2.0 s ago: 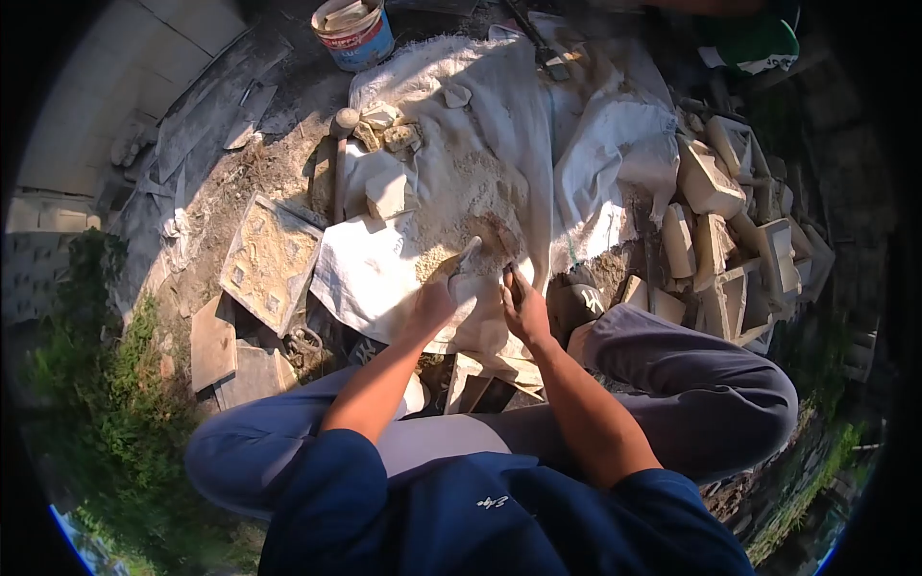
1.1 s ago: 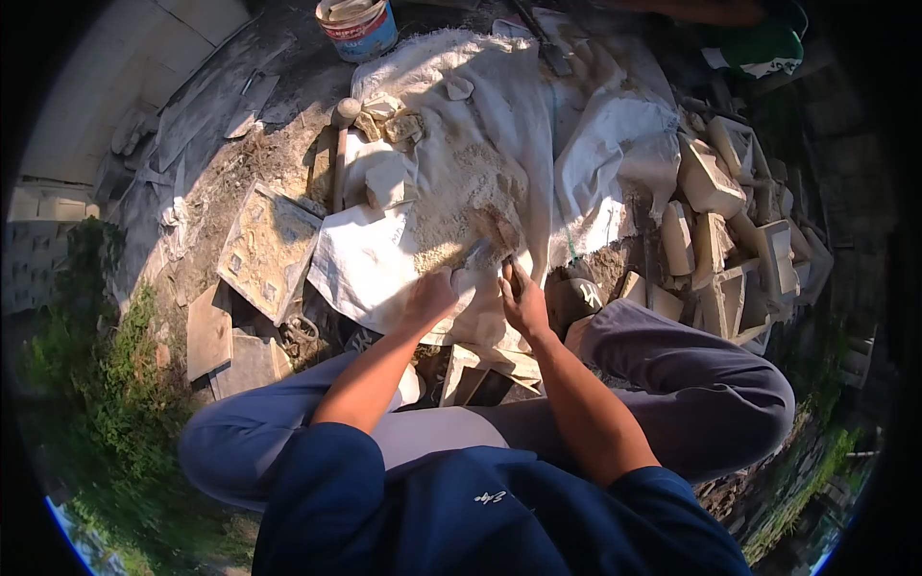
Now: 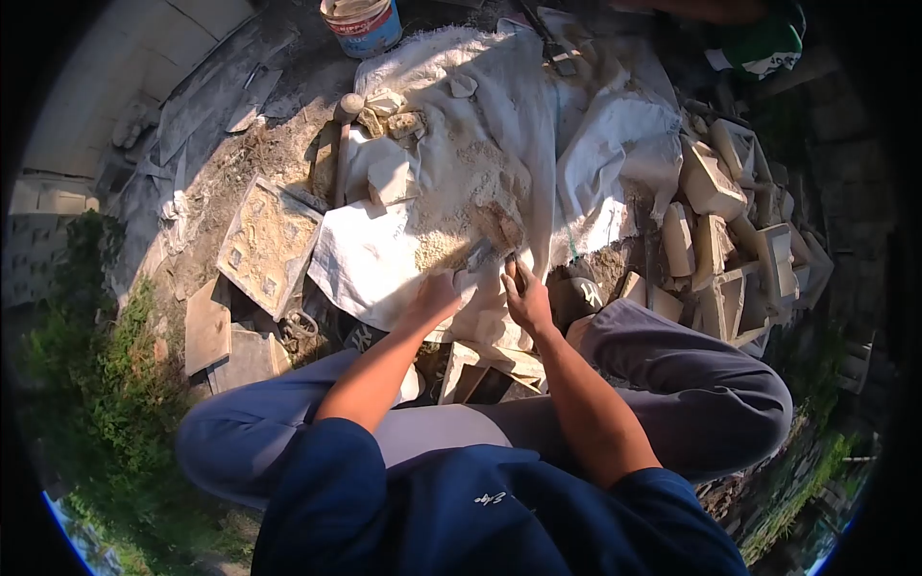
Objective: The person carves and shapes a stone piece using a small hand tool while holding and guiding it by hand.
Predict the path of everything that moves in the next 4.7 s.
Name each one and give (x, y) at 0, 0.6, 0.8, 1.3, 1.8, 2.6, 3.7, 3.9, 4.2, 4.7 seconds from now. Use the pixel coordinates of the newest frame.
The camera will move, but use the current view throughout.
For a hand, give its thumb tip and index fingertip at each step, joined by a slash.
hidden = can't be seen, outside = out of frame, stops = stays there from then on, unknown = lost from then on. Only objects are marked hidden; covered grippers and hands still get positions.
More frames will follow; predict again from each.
narrow steel knife with dark handle: (471, 258) (479, 260) (475, 249) (470, 260) (487, 259) (493, 251) (468, 235) (475, 239) (489, 248) (496, 250)
rusty trowel with wooden handle: (509, 239) (513, 243) (514, 244) (513, 241) (518, 245) (524, 249) (522, 246) (518, 245) (523, 245) (534, 245)
left hand: (462, 269)/(452, 279) (466, 271)/(457, 281) (468, 270)/(456, 280) (464, 269)/(452, 280) (478, 270)/(465, 276) (481, 267)/(466, 273) (463, 252)/(451, 260) (469, 253)/(459, 261) (482, 256)/(469, 263) (485, 265)/(473, 272)
right hand: (506, 276)/(516, 257) (506, 282)/(520, 260) (507, 282)/(520, 261) (509, 281)/(520, 260) (512, 286)/(525, 268) (516, 287)/(529, 269) (515, 285)/(528, 266) (510, 286)/(522, 266) (514, 283)/(526, 265) (526, 284)/(538, 268)

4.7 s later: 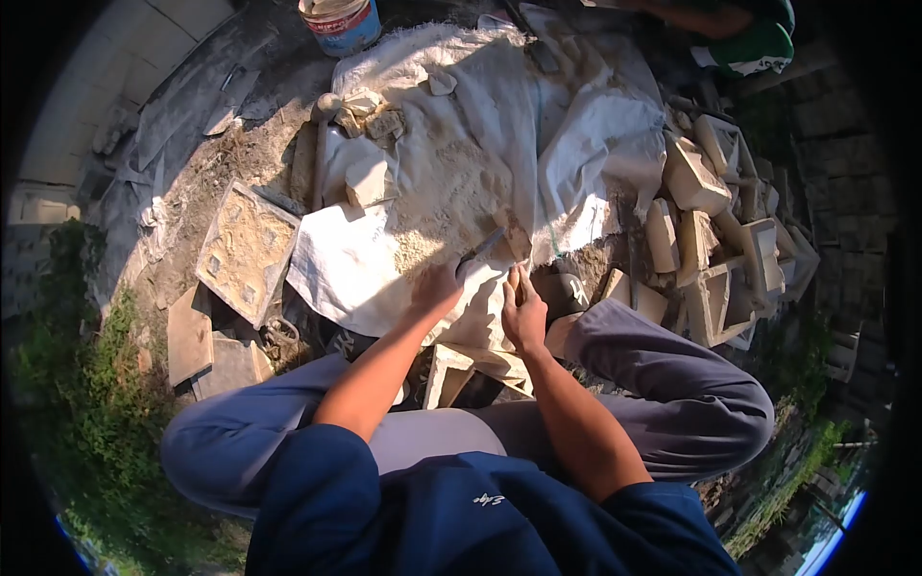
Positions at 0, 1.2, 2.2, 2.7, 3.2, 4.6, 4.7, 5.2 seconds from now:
narrow steel knife with dark handle: (477, 251) (470, 243) (474, 249) (484, 265) (418, 249) (393, 247) (393, 247) (402, 246)
rusty trowel with wooden handle: (516, 245) (518, 244) (517, 242) (518, 242) (515, 162) (449, 229) (460, 221) (453, 229)
left hand: (466, 267)/(454, 273) (465, 260)/(450, 272) (467, 261)/(453, 271) (475, 277)/(458, 285) (414, 265)/(403, 275) (392, 260)/(388, 276) stops
right hand: (508, 285)/(521, 269) (508, 282)/(521, 265) (508, 280)/(520, 262) (509, 278)/(521, 261) (518, 195)/(522, 184) (474, 265)/(474, 244) stops

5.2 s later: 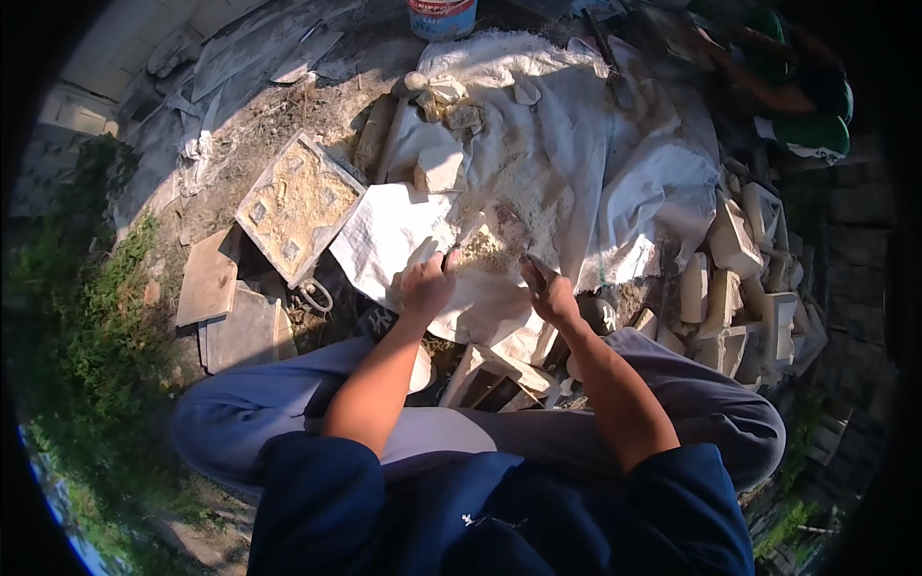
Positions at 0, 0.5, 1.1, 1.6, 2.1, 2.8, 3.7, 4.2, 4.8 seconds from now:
narrow steel knife with dark handle: (461, 240) (481, 257) (476, 261) (478, 260) (477, 256) (473, 265) (480, 259) (483, 270) (487, 269)
left hand: (451, 257)/(439, 265) (477, 280)/(460, 282) (473, 281)/(457, 283) (475, 281)/(458, 289) (472, 278)/(458, 289) (474, 284)/(459, 292) (482, 288)/(463, 296) stops

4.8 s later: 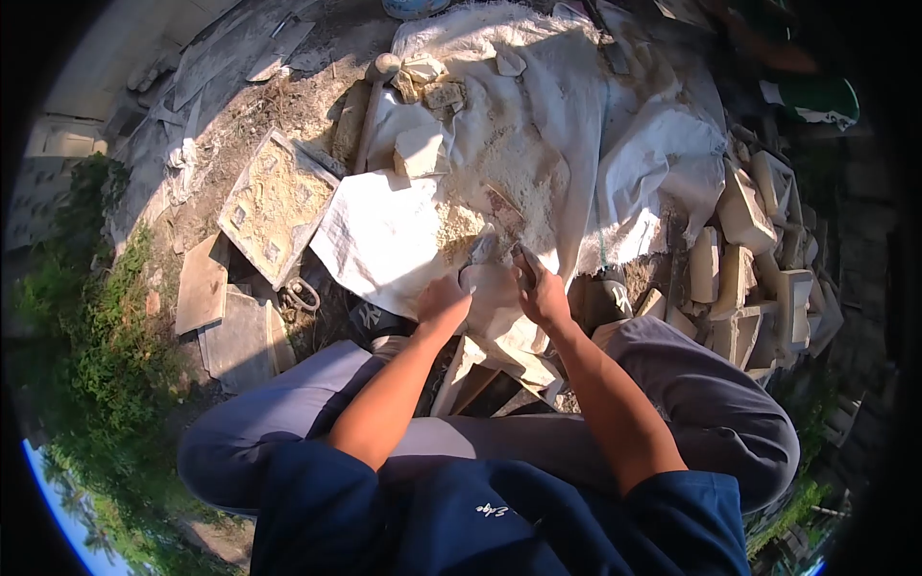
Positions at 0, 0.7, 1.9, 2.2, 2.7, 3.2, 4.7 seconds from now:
narrow steel knife with dark handle: (477, 255) (473, 259) (472, 249) (466, 250) (488, 251) (487, 264) (495, 262)
rusty trowel with wooden handle: (507, 220) (507, 224) (508, 222) (517, 230) (523, 233) stops
right hand: (522, 271)/(523, 250) (521, 271)/(521, 251) (520, 271)/(521, 257) (527, 278)/(532, 261) (528, 281)/(536, 266) (530, 279)/(537, 263) (537, 281)/(546, 265)

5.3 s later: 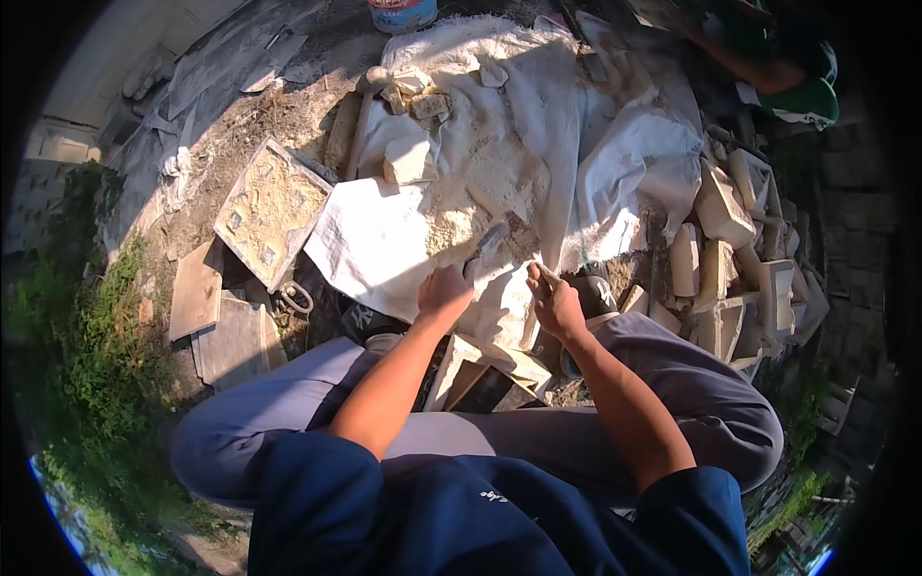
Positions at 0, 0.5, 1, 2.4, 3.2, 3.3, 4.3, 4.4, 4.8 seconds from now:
rusty trowel with wooden handle: (523, 242) (523, 240) (521, 240) (506, 229) stops

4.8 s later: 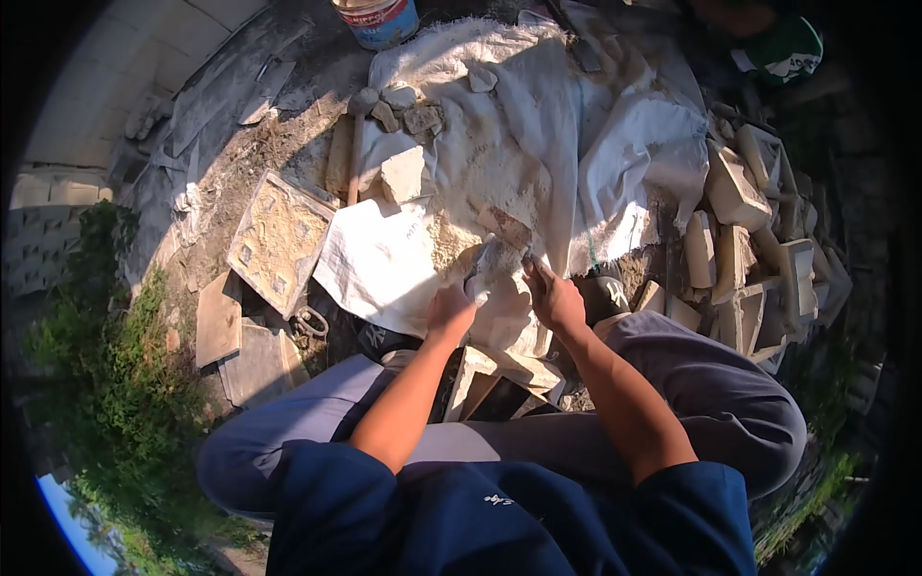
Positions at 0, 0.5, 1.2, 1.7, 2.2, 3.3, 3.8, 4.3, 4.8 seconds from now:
narrow steel knife with dark handle: (480, 262) (484, 245) (480, 249) (488, 242) (485, 244) (503, 268) (507, 265) (518, 261) (519, 273)
rusty trowel with wooden handle: (513, 235) (529, 240) (532, 238) (533, 238) (535, 237) (533, 238) (548, 247) stops
left hand: (479, 281)/(464, 293) (476, 272)/(466, 277) (477, 267)/(464, 275) (482, 267)/(469, 271) (478, 268)/(467, 276) (495, 282)/(481, 283) (499, 283)/(483, 288) (509, 279)/(492, 292) (513, 283)/(495, 294)
right hand: (529, 279)/(534, 262) (538, 284)/(546, 268) (546, 283)/(551, 265) (546, 281)/(552, 264) (546, 281)/(553, 263) (546, 282)/(554, 264) (555, 291)/(562, 272) stops

